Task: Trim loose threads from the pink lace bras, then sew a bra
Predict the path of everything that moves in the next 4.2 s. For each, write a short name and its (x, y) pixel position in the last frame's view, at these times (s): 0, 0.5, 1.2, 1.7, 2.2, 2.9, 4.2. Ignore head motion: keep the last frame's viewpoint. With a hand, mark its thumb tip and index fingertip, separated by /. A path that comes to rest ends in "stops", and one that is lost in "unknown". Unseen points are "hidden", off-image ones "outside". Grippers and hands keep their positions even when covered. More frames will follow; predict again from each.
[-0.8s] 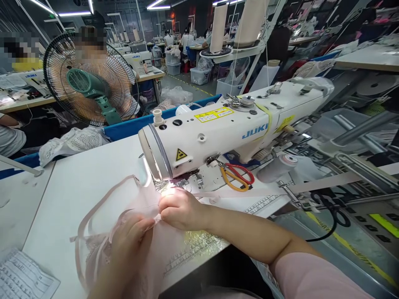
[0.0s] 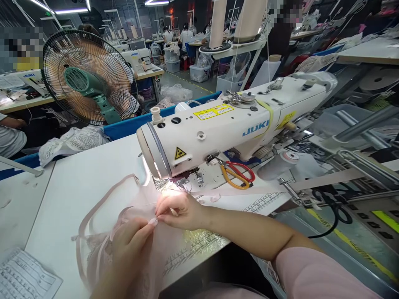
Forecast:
pink lace bra: (129, 239) (132, 238) (133, 247) (133, 247) (131, 250) (128, 259) (129, 252)
left hand: (148, 225)/(156, 226) (151, 224)/(158, 220) (154, 217)/(157, 225) (155, 218)/(155, 229) (155, 217)/(153, 230) (154, 219)/(154, 231) (159, 220)/(160, 218)
right hand: (158, 218)/(159, 221) (160, 214)/(160, 218) (156, 221)/(154, 210) (157, 222)/(153, 214) (154, 219)/(151, 217) (263, 221)/(259, 222) (167, 225)/(159, 221)

